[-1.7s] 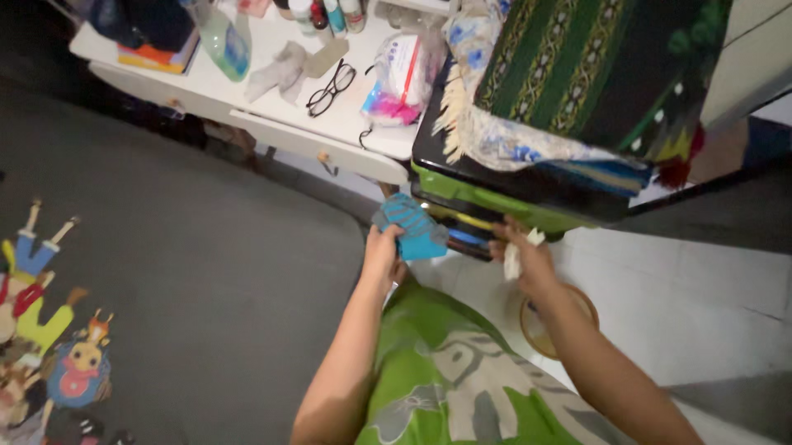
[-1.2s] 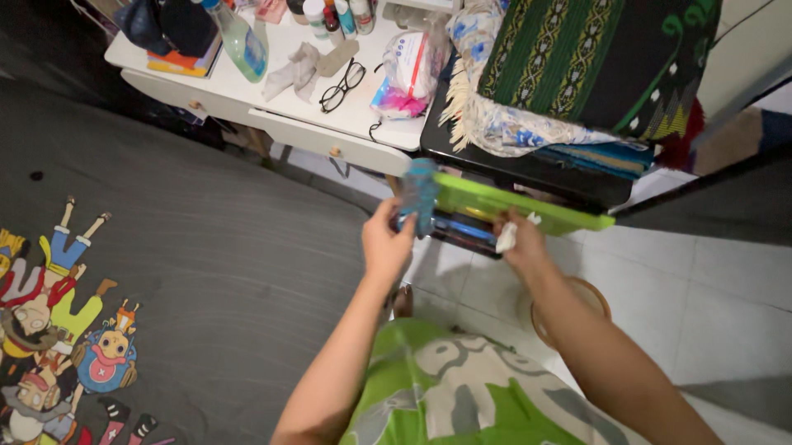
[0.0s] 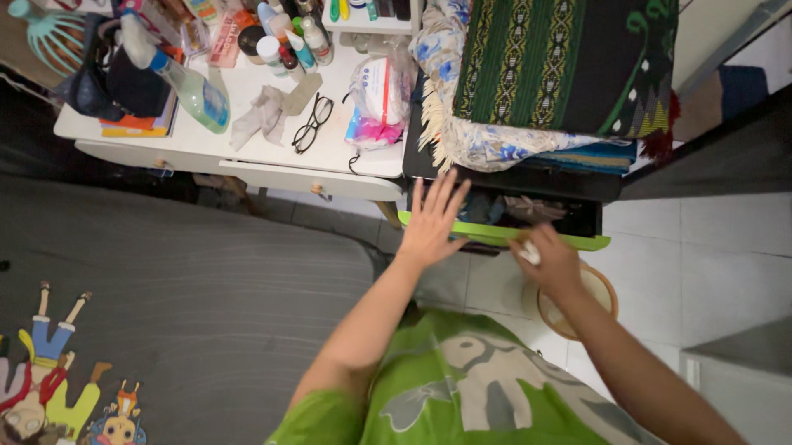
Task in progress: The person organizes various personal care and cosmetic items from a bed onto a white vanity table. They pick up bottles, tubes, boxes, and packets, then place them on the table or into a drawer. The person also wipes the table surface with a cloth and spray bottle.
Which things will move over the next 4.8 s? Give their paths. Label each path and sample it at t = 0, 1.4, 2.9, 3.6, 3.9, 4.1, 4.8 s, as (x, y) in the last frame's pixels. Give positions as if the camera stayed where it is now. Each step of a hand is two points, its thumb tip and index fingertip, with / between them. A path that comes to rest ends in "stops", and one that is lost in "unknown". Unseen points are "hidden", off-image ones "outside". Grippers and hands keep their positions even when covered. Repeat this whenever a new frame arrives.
green-fronted plastic drawer: (505, 227) (491, 210) (491, 210) hidden hidden hidden hidden
crumpled white tissue: (528, 252) (622, 306) hidden (442, 255) stops
grey-white wiping cloth: (260, 119) (260, 119) (260, 119) (269, 114) (280, 118) (282, 120) (250, 164)
flat beige pad: (302, 94) (302, 94) (302, 94) (302, 94) (307, 89) (313, 85) (328, 92)
left hand: (465, 243)/(465, 182) (580, 313)/(581, 301) (414, 240)/(414, 231) (262, 126)/(237, 107) (279, 128)/(252, 104) (277, 126)/(263, 117) (235, 160)/(226, 154)
right hand: (509, 243)/(519, 234) (603, 309)/(608, 297) (450, 237)/(446, 233) (305, 130)/(303, 127) (287, 122)/(292, 103) (292, 115)/(297, 104) (319, 128)/(300, 121)

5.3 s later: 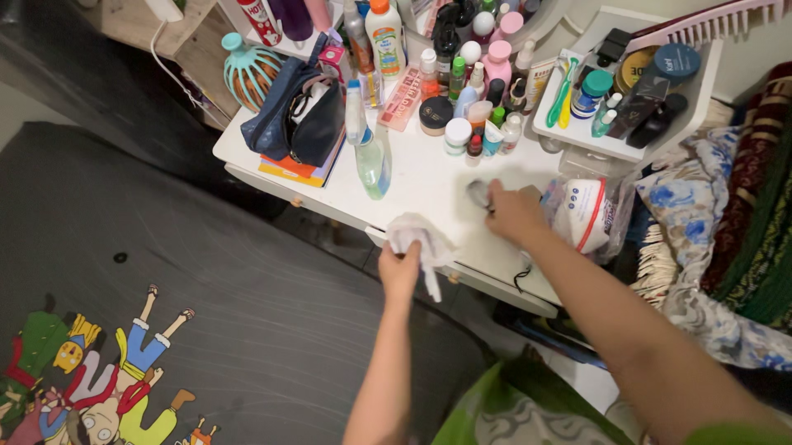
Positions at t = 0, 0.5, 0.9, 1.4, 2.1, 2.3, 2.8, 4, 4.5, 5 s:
grey-white wiping cloth: (418, 241) (475, 225) (465, 241) (487, 257) (509, 268) (497, 290) (456, 391) (410, 388) stops
black-framed eyeglasses: (481, 194) (520, 177) stops
clear spray bottle with blue and white nozzle: (369, 151) (369, 151) (369, 151) (369, 151) (386, 206) (402, 293) (395, 396) (422, 400) stops
left hand: (416, 244)/(405, 237) (469, 232)/(464, 222) (448, 243)/(457, 237) (411, 218)/(388, 216) (400, 209)/(370, 202) (417, 296)/(386, 290) (409, 391)/(386, 391) (489, 294)/(476, 274) (548, 222)/(539, 205) (510, 193)/(497, 185)
right hand: (492, 218)/(494, 199) (520, 171)/(534, 155) (486, 254)/(478, 232) (494, 256)/(498, 243) (518, 270)/(520, 260) (504, 286)/(503, 278) (458, 359)/(454, 351) (558, 303)/(560, 274) (577, 276)/(593, 238) (559, 241)/(568, 224)

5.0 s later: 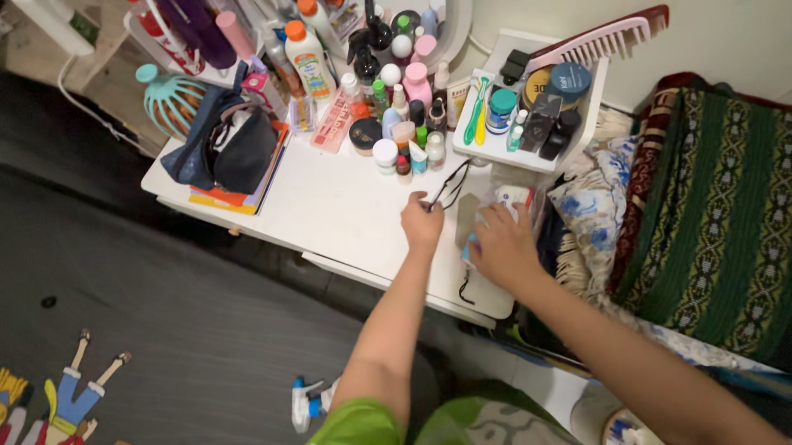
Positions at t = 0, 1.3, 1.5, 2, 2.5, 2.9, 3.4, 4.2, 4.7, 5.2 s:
black-framed eyeglasses: (450, 185) (464, 166) stops
clear plastic bag of face masks: (505, 214) (516, 222) (516, 222) (500, 215) (508, 228) (519, 229) (521, 225) (536, 223) (526, 232) (554, 304)
flat beige pad: (467, 218) (467, 218) (467, 218) (467, 218) (467, 218) (482, 205) (480, 184) hidden hidden hidden
left hand: (438, 203)/(426, 195) (355, 241)/(350, 228) (356, 243)/(351, 228) (421, 243)/(404, 223) (508, 291)/(467, 231) (478, 231)/(478, 219) (467, 208)/(472, 199) (522, 195)/(521, 185) (488, 237)/(463, 211) (483, 265)/(464, 226)
right hand: (473, 246)/(480, 229) (442, 214)/(450, 207) (447, 219)/(454, 215) (448, 221)/(455, 213) (518, 246)/(504, 218) (528, 264)/(512, 242) (511, 267)/(507, 239) (517, 263)/(512, 232) (505, 246)/(507, 220) (508, 257)/(512, 210)

